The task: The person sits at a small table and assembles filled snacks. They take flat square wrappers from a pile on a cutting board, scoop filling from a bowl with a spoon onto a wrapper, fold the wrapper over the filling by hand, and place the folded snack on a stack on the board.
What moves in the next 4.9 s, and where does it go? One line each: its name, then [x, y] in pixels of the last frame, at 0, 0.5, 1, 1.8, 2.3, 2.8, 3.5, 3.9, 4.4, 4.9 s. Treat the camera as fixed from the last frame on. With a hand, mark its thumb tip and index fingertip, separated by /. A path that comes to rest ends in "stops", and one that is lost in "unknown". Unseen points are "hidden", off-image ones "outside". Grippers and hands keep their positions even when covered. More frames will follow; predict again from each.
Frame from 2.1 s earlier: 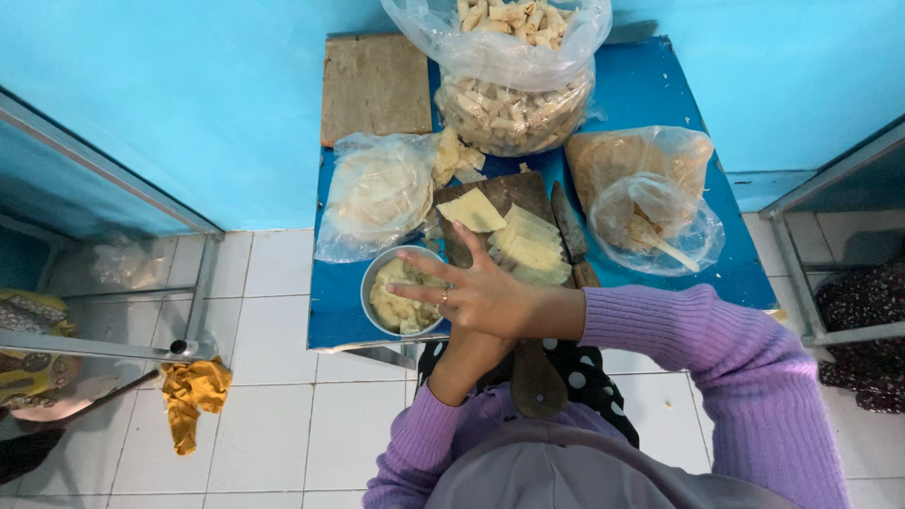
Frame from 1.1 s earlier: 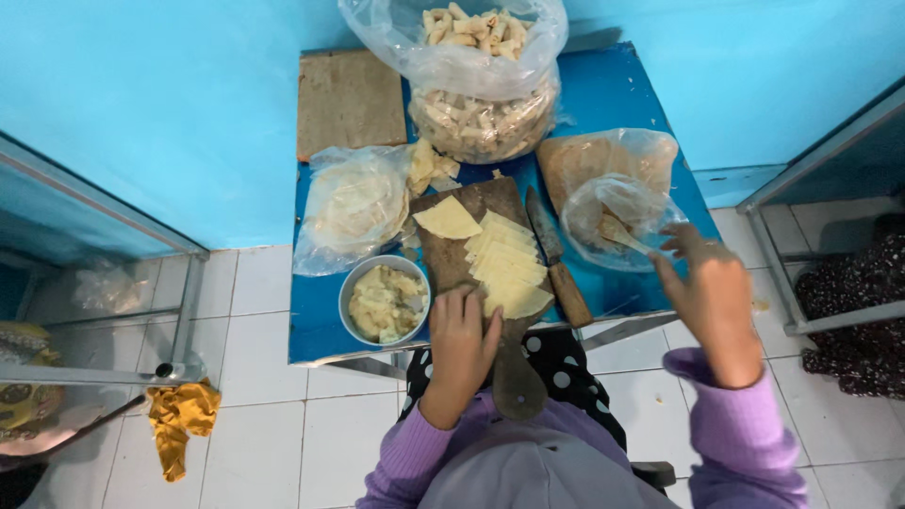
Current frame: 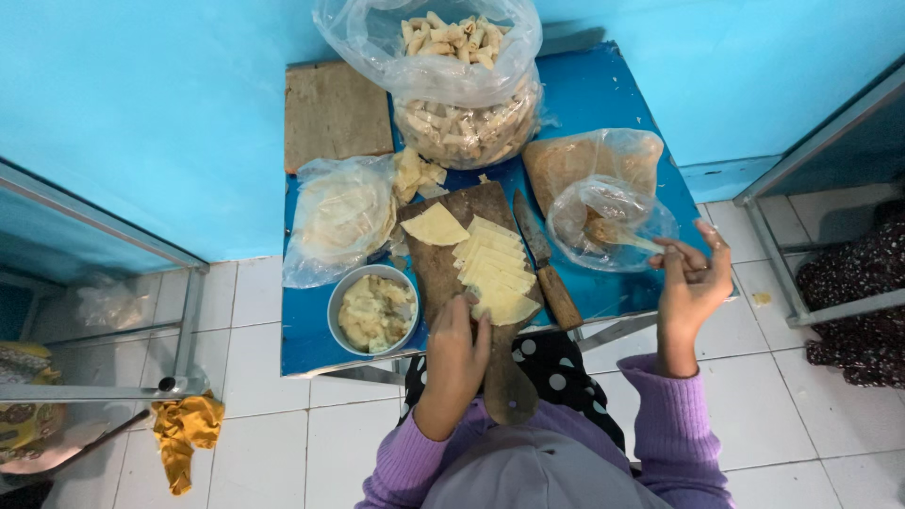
pale plastic spoon: [628, 239] [587, 276] [526, 297] [642, 253] [633, 247] stops
left hand: [484, 315]/[474, 304] [483, 316]/[475, 302] [483, 313]/[475, 297] [490, 316]/[486, 308] [491, 322]/[495, 309] [494, 325]/[502, 308] [497, 325]/[500, 310] [501, 324]/[501, 312] [498, 312]/[498, 304] [495, 320]/[498, 307]
right hand: [673, 245]/[698, 219] [640, 277]/[660, 251] [576, 303]/[587, 279] [690, 257]/[711, 240] [531, 323]/[536, 285] [529, 316]/[528, 269] [521, 330]/[515, 301] [521, 320]/[518, 282] [518, 306]/[510, 288] [516, 312]/[514, 273]

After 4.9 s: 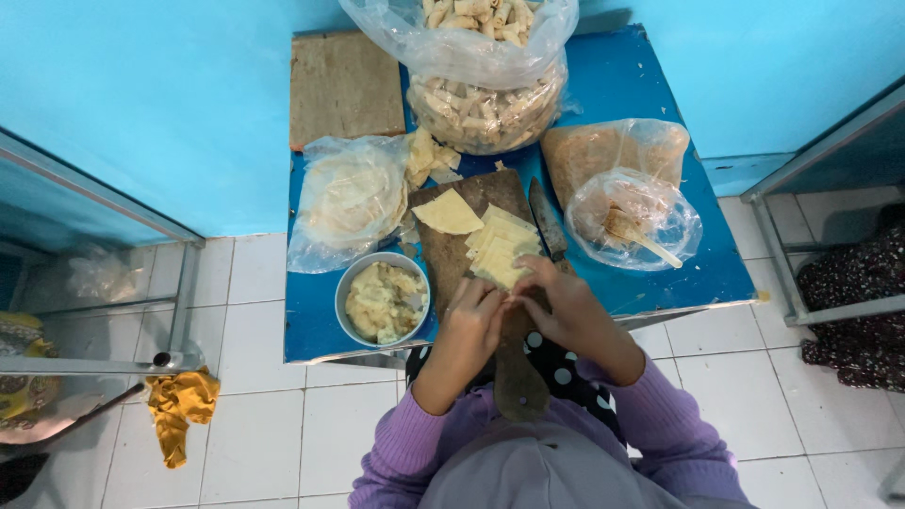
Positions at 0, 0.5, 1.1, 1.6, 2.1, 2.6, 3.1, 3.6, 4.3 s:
pale yellow wrapper: [511, 296] [509, 289] [501, 279] [517, 272] [542, 263] hidden hidden hidden hidden
left hand: [501, 310]/[505, 297] [500, 287]/[499, 284] [491, 278]/[493, 268] [510, 283]/[497, 250] [503, 295]/[473, 252] [493, 292]/[485, 271] [499, 291]/[488, 270] [497, 296]/[484, 272] [490, 293]/[473, 279]
right hand: [522, 302]/[522, 263] [522, 290]/[517, 262] [508, 286]/[503, 256] [531, 263]/[543, 218] [544, 278]/[518, 218] [583, 169]/[604, 114] [514, 209]/[504, 169] [549, 137]/[539, 86] [559, 261]/[590, 235]

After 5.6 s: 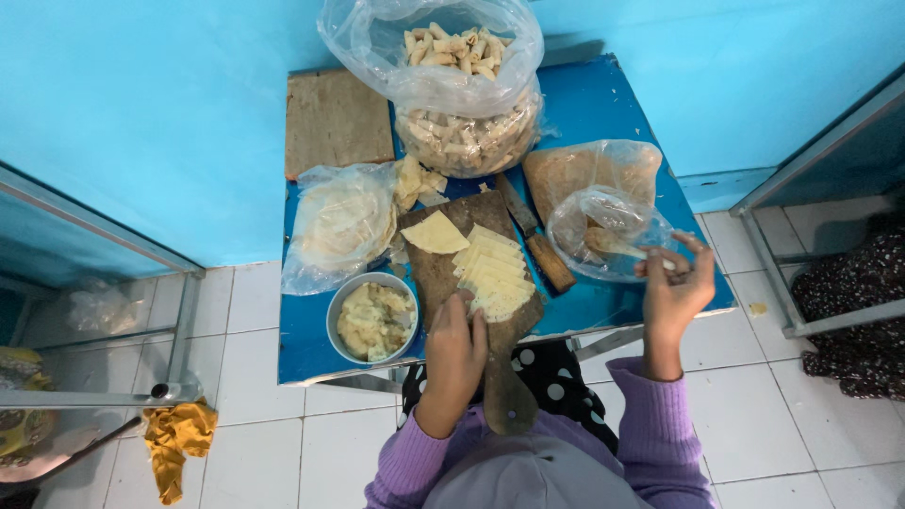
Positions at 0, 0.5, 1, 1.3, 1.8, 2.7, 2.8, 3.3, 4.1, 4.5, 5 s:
pale plastic spoon: [622, 249] [545, 298] [513, 307] [614, 274] [629, 255] stops
left hand: [479, 311]/[470, 299] [470, 319]/[465, 301] [471, 310]/[465, 301] [480, 308]/[474, 300] [488, 317]/[481, 305] [487, 322]/[488, 306] [485, 326]/[488, 308] [491, 323]/[489, 308] [489, 319]/[486, 309] [483, 308]/[482, 301] [479, 305]/[476, 296]
right hand: [654, 245]/[677, 228] [585, 296]/[600, 273] [549, 324]/[562, 316] [650, 282]/[685, 281] [531, 315]/[540, 289] [504, 324]/[505, 287] [516, 330]/[505, 292] [509, 319]/[502, 280] [505, 310]/[493, 282] [499, 293]/[493, 279] [495, 300]/[482, 278]

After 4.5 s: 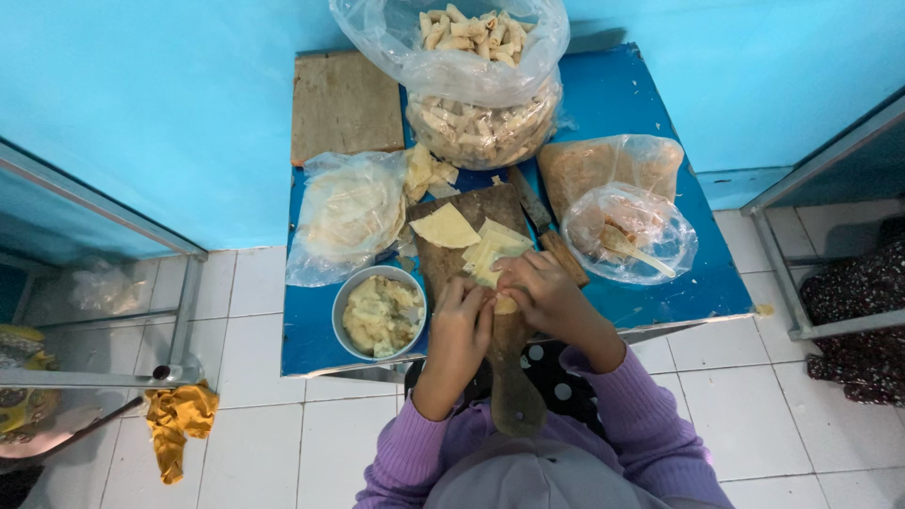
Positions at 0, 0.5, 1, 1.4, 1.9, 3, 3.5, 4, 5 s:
pale plastic spoon: [642, 254] [642, 254] [642, 254] [642, 254] hidden [631, 243] [643, 258] [527, 290] [642, 264]
pale yellow wrapper: [501, 298] [497, 298] [494, 287] [502, 293] [520, 81] hidden hidden hidden hidden
left hand: [489, 302]/[489, 295] [485, 300]/[482, 290] [482, 287]/[474, 264] [502, 299]/[477, 260] [495, 305]/[473, 266] [485, 295]/[479, 292] [476, 309]/[470, 292] [477, 305]/[470, 289] [482, 304]/[481, 293]
right hand: [506, 288]/[500, 273] [501, 294]/[489, 272] [496, 279]/[488, 258] [515, 297]/[511, 252] [564, 137]/[627, 32] [638, 240]/[651, 225] [684, 261]/[704, 251] [558, 290]/[568, 277] [673, 269]/[694, 265]

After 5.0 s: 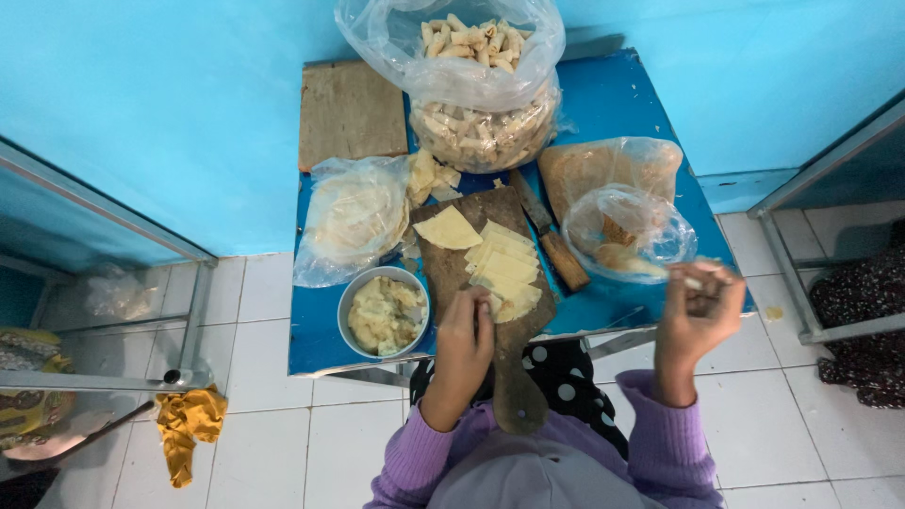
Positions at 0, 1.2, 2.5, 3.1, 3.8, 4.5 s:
left hand: [486, 306]/[485, 296] [495, 312]/[495, 294] [498, 321]/[495, 303] [501, 322]/[501, 303] [495, 312]/[496, 303] [494, 311]/[494, 304]
right hand: [676, 271]/[697, 266] [510, 314]/[515, 283] [517, 317]/[515, 291] [522, 306]/[519, 279] [515, 308]/[507, 288] [510, 309]/[503, 276]

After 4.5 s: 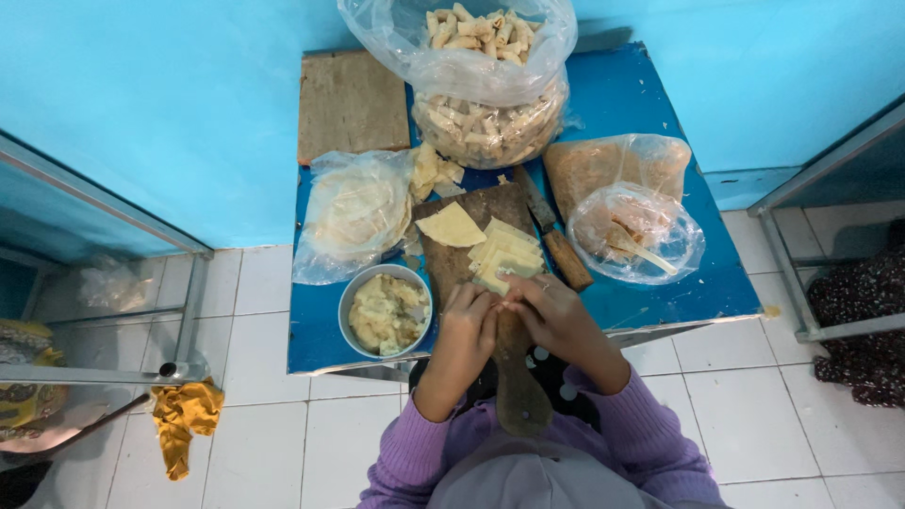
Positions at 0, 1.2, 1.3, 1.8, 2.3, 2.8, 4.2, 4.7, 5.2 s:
pale plastic spoon: [645, 252] [645, 252] [645, 252] [645, 252] [642, 243] [639, 234] [599, 285] [525, 297] [523, 302]
pale yellow wrapper: [502, 298] [497, 283] [493, 277] [511, 278] hidden hidden hidden hidden hidden
pale yellow wrapper: hidden hidden hidden hidden hidden [515, 274] [502, 306] stops
fanned pile of yellow wrappers: [505, 252] [505, 252] [505, 252] [505, 252] [505, 252] [505, 252] [497, 284] stops
left hand: [495, 308]/[495, 301] [486, 287]/[488, 267] [484, 287]/[482, 262] [508, 296]/[492, 261] [511, 303]/[483, 259] [496, 279]/[476, 265] [480, 311]/[465, 290] stops
right hand: [511, 307]/[505, 273] [517, 297]/[504, 266] [515, 297]/[498, 261] [526, 284]/[523, 267] [555, 217]/[546, 175] [648, 230]/[668, 201] [646, 289]/[654, 270] [560, 307]/[568, 290] [564, 309]/[566, 302]

